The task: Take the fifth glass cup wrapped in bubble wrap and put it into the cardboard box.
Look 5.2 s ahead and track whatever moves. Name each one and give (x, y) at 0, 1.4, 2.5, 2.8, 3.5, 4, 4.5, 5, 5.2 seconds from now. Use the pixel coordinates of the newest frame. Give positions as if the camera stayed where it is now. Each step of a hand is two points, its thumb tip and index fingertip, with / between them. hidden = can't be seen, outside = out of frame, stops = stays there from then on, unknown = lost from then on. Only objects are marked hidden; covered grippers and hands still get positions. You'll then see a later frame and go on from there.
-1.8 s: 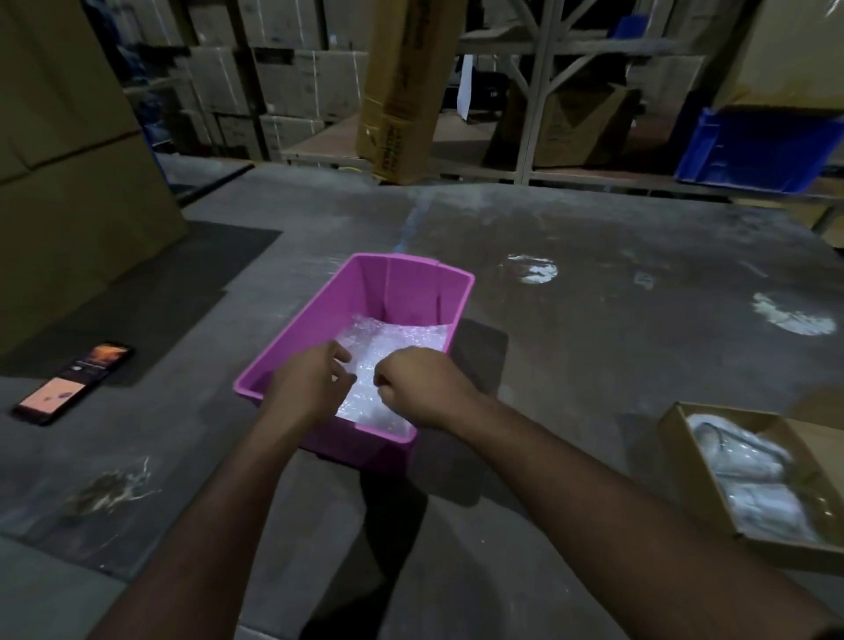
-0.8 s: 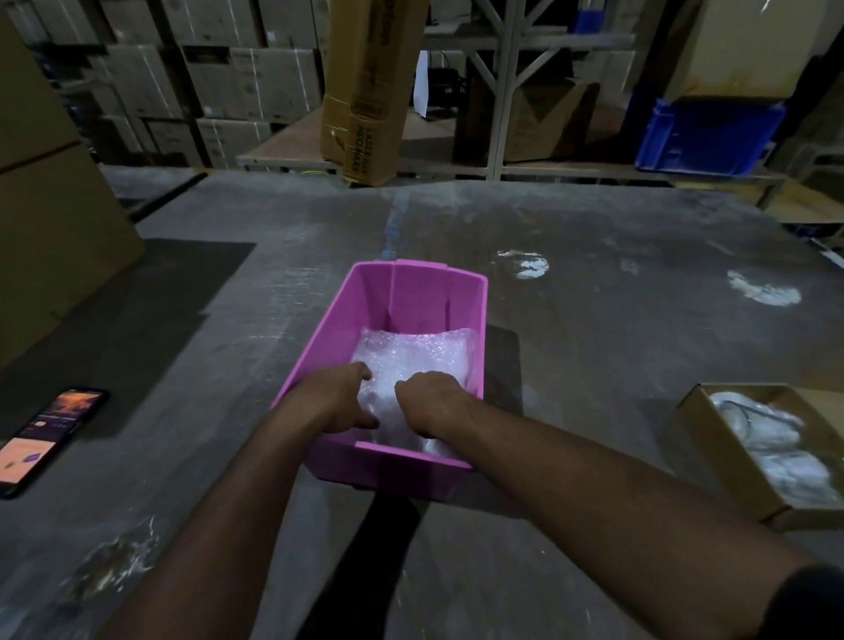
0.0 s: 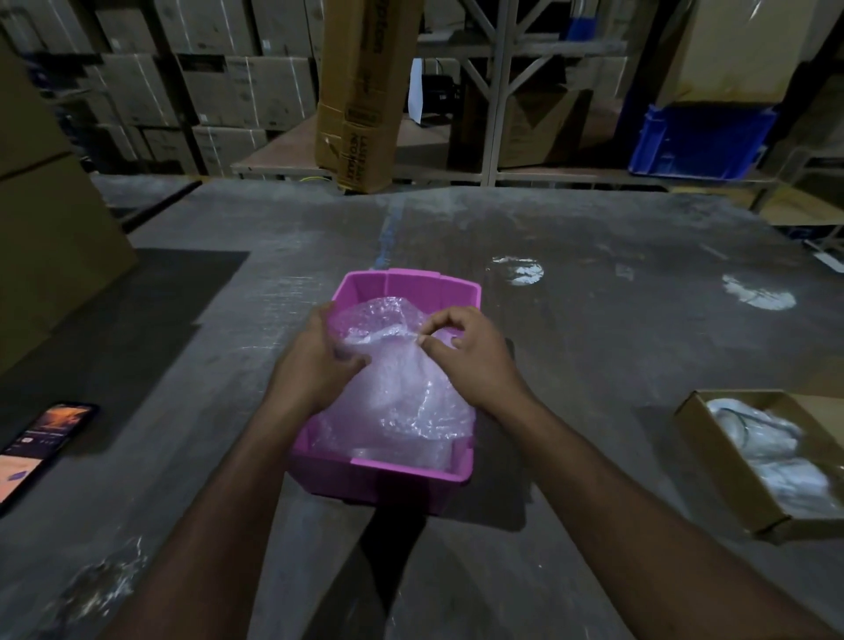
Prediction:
long bubble wrap sheet: (392, 376) (653, 318) (647, 407) (650, 429) (665, 433) (669, 430) (680, 443) (676, 435) (676, 431)
left hand: (370, 354)/(333, 299) (600, 227)/(621, 221) (577, 431)/(586, 422) (585, 420)/(584, 434) (558, 404)/(563, 378) (580, 405)/(596, 389) (609, 426)/(608, 419) (577, 396)/(600, 396) (613, 421)/(608, 388)
right hand: (420, 338)/(422, 336) (789, 225)/(798, 220) (723, 457)/(709, 453) (727, 449)/(709, 433) (775, 414)/(822, 439) (776, 426)/(762, 417) (760, 442)/(772, 439) (762, 420)/(757, 410) (752, 433)/(745, 408)

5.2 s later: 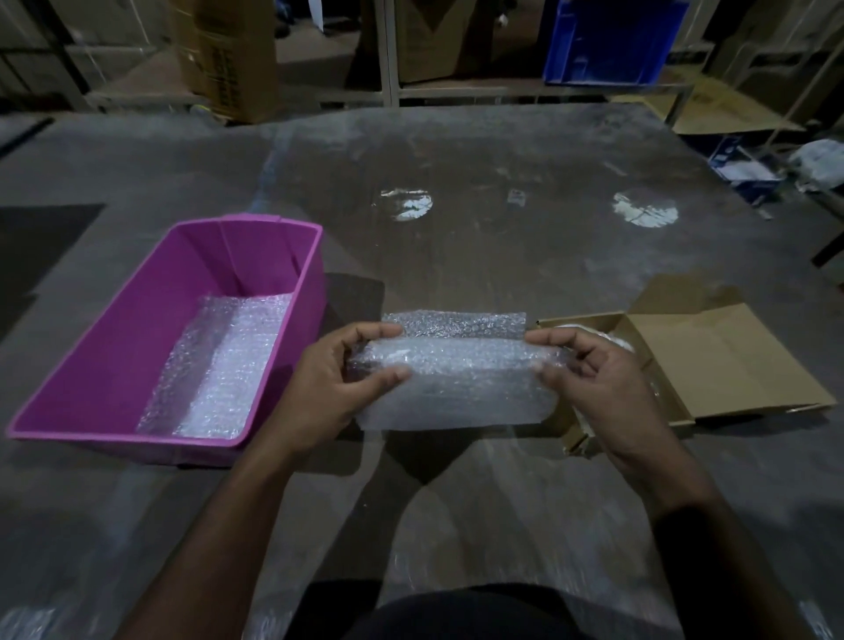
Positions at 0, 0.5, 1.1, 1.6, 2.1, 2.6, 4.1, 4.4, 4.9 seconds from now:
long bubble wrap sheet: (456, 372) (457, 364) (459, 363) (456, 357) (459, 359) (456, 360) (463, 355) stops
left hand: (398, 367)/(401, 333) (391, 340)/(395, 335) (403, 353)/(402, 330) (382, 330)/(380, 322) (404, 352)/(401, 338) (377, 329)/(397, 333) (384, 327)/(383, 307) (391, 335)/(410, 326) (404, 326)/(400, 330)
right hand: (531, 366)/(529, 341) (539, 343)/(531, 345) (524, 355)/(526, 346) (545, 329)/(528, 310) (529, 344)/(528, 345) (535, 343)/(526, 329) (541, 332)/(527, 312) (528, 345)/(527, 320) (541, 323)/(536, 294)

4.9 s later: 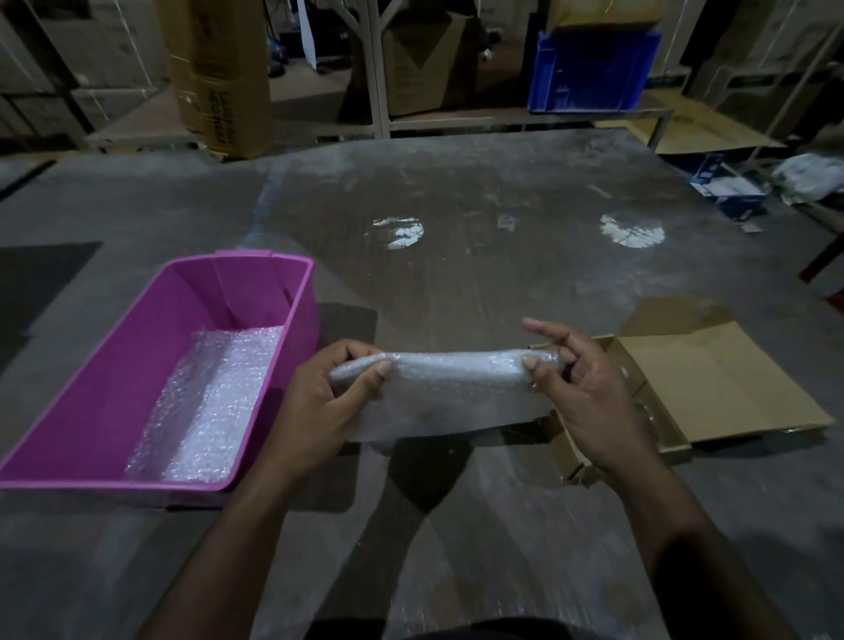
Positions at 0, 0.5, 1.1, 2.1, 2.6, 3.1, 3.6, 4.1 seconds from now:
left hand: (391, 362)/(388, 365) (377, 360)/(388, 328) (386, 377)/(371, 373) (381, 368)/(376, 338) (383, 378)/(378, 371) (384, 376)/(380, 332) (379, 366)/(371, 362) (383, 378)/(378, 350)
right hand: (529, 353)/(523, 324) (519, 367)/(513, 363) (512, 386)/(513, 339) (522, 382)/(519, 372) (527, 368)/(513, 348) (529, 365)/(521, 336) (509, 390)/(510, 377) (524, 359)/(508, 364)

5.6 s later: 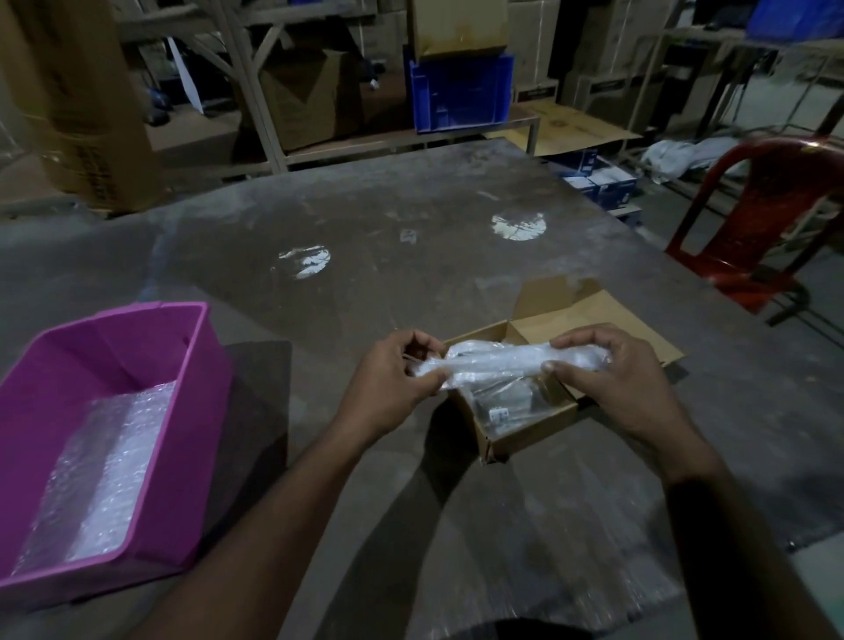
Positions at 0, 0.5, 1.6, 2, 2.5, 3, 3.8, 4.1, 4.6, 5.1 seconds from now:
long bubble wrap sheet: (504, 362) (520, 375) (503, 409) (513, 404) (509, 402) (516, 409) (507, 415) (511, 417) (493, 414) (476, 392)
left hand: (448, 372)/(441, 356) (464, 361)/(457, 347) (481, 385)/(463, 377) (477, 399)/(470, 386) (474, 403)/(480, 407) (487, 418)/(490, 413) (482, 423)/(477, 416) (481, 421)/(477, 417) (461, 392)/(477, 393) (453, 364)/(447, 370)
right hand: (548, 365)/(557, 350) (565, 384)/(560, 355) (520, 432)/(500, 416) (539, 403)/(525, 387) (528, 399)/(513, 386) (546, 397)/(531, 385) (567, 402)/(558, 404) (580, 408)/(566, 410) (526, 401)/(502, 396) (501, 357)/(471, 344)

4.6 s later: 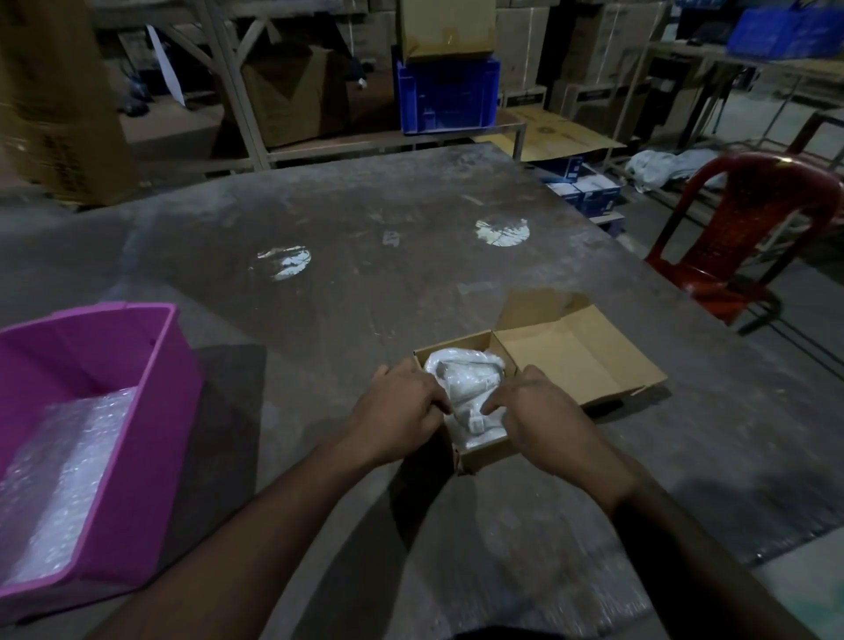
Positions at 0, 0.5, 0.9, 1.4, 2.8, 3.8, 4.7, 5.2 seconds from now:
long bubble wrap sheet: (468, 425) (452, 402) (455, 396) (448, 402) (448, 407) (431, 409) stops
short bubble wrap sheet: (63, 482) (63, 482) (63, 482) (63, 482) (63, 482) (63, 482) (14, 501) (18, 418)
left hand: (437, 401)/(454, 402) (431, 372)/(425, 378) (433, 376)/(423, 371) (436, 393)/(424, 374) (433, 382)/(416, 370) (30, 497)/(1, 489) outside outside
right hand: (503, 412)/(479, 406) (479, 366)/(449, 352) (469, 372)/(451, 360) (475, 435)/(445, 421) (489, 403)/(472, 409) (57, 514)/(70, 501) (46, 424)/(37, 439) (31, 447)/(100, 365)

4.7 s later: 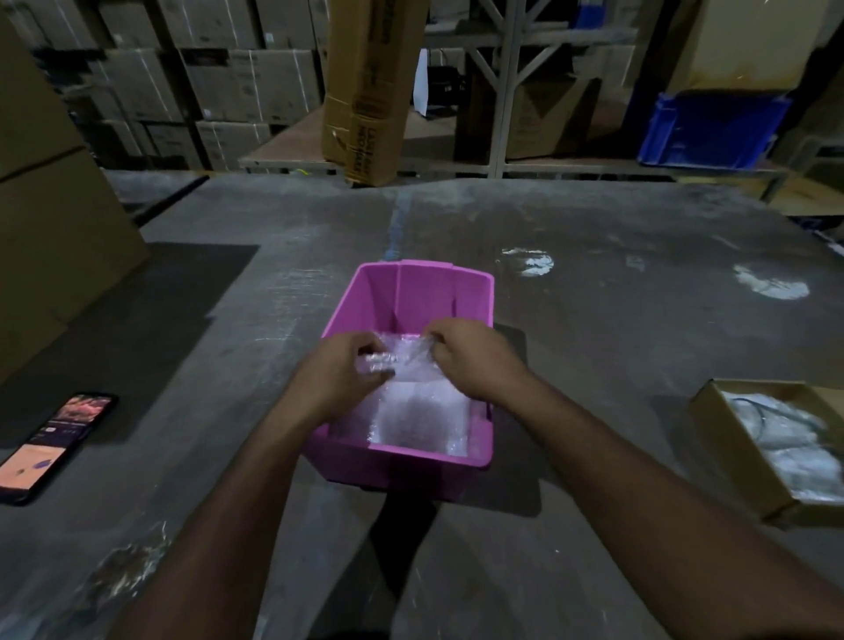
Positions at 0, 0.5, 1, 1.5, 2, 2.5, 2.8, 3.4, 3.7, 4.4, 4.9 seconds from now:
short bubble wrap sheet: (406, 393) (511, 330) (649, 413) (708, 422) (715, 418) (701, 389) (698, 400) (698, 387) (696, 382) (700, 393) (698, 394)
left hand: (391, 375)/(386, 351) (478, 275)/(490, 280) (584, 330)/(553, 321) (619, 350)/(637, 336) (655, 369)/(656, 361) (636, 348)/(620, 337) (613, 352)/(636, 358) (652, 371)/(652, 358) (646, 351)/(649, 345) (652, 365)/(650, 355) (615, 346)/(649, 348)
right hand: (442, 342)/(431, 352) (578, 354)/(588, 306) (757, 359)/(747, 360) (784, 395)/(788, 373) (781, 398)/(802, 398) (795, 375)/(785, 386) (779, 368)/(779, 355) (763, 384)/(762, 385) (780, 374)/(767, 352) (766, 377)/(752, 380) (749, 395)/(749, 369)

